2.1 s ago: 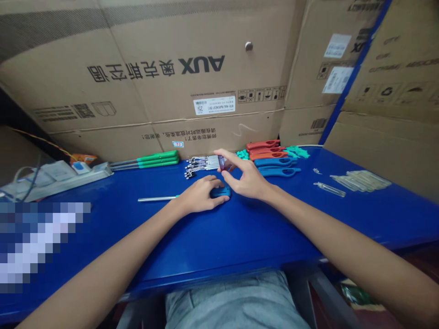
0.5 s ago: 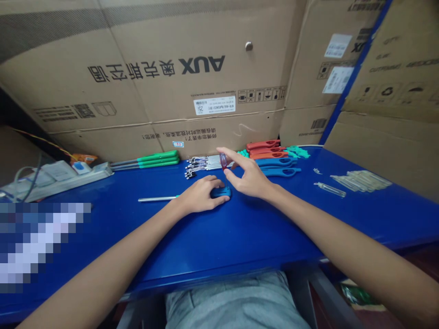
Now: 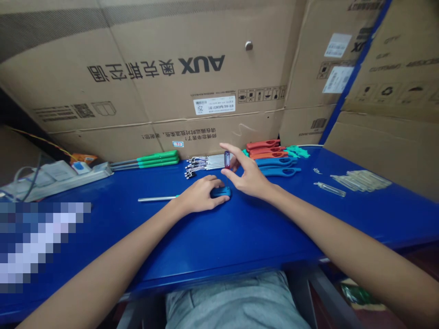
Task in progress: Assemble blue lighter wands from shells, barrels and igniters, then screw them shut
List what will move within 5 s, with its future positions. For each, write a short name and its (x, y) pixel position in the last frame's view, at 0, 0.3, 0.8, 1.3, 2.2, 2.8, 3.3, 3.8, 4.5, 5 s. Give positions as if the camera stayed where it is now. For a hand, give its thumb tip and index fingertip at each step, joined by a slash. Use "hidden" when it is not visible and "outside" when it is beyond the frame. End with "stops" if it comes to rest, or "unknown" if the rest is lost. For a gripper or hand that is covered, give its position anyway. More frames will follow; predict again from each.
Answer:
right hand: (226, 170)/(218, 146) (226, 170)/(216, 147) (225, 171)/(216, 150) (226, 170)/(215, 151) (225, 171)/(216, 150) (227, 169)/(214, 151) (224, 170)/(215, 153) (226, 170)/(214, 151) (227, 169)/(214, 151) (222, 172)/(220, 157)

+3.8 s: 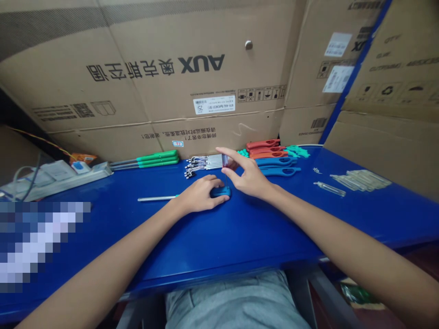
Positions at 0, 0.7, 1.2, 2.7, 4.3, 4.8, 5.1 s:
blue lighter wand: (204, 195) (204, 195) (204, 195) (204, 195) (191, 180) (204, 193) (203, 195)
purple-handled small screwdriver: (225, 163) (226, 163) (226, 165) (224, 162) (290, 180) (234, 151) (236, 163)
right hand: (226, 169)/(214, 151) (227, 168)/(214, 150) (222, 172)/(220, 156) (226, 171)/(220, 152) (293, 186)/(288, 162) (231, 158)/(230, 137) (233, 171)/(230, 150)

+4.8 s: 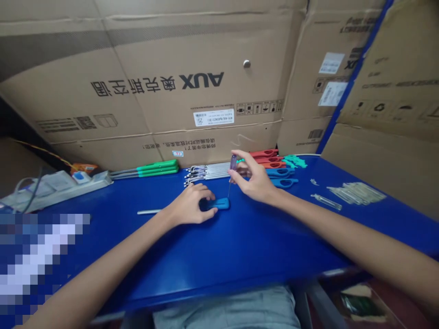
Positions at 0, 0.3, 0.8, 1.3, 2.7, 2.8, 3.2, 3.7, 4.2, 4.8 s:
blue lighter wand: (203, 207) (203, 208) (203, 212) (204, 214) (205, 214) (205, 214) (204, 213) (202, 213) (185, 182) (155, 182)
purple-handled small screwdriver: (233, 166) (235, 179) (234, 178) (236, 177) (231, 181) (230, 181) (229, 184) (239, 176) stops
left hand: (217, 209)/(215, 203) (218, 210)/(218, 201) (220, 213)/(219, 205) (221, 215)/(220, 207) (221, 216)/(221, 207) (221, 216)/(221, 207) (221, 216)/(221, 206) (205, 216)/(201, 211) (182, 185)/(188, 181) (152, 183)/(158, 180)
right hand: (230, 172)/(229, 153) (232, 186)/(229, 166) (231, 186)/(229, 165) (232, 184)/(231, 164) (229, 188)/(225, 169) (228, 189)/(224, 170) (226, 191)/(223, 174) (237, 182)/(232, 166) (237, 183)/(232, 167) (236, 185)/(230, 169)

